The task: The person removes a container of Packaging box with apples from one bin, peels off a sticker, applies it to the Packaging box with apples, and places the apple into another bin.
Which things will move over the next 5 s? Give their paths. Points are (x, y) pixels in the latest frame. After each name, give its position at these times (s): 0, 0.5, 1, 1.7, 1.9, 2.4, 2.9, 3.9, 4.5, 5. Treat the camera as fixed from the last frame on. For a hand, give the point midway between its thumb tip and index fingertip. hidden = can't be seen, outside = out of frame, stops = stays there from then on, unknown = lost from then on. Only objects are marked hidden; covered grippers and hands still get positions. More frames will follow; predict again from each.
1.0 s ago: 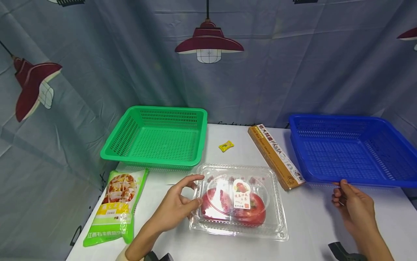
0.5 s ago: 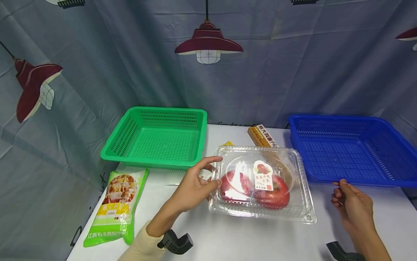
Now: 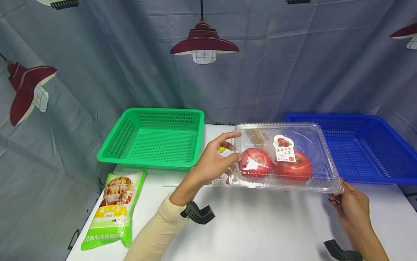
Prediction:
clear plastic box of apples: (283, 157) (305, 142) (334, 136) (354, 138) (354, 140) (353, 146) (349, 148) hidden hidden (345, 152)
left hand: (245, 146) (268, 131) (298, 124) (325, 123) (329, 124) (333, 131) (334, 137) unknown

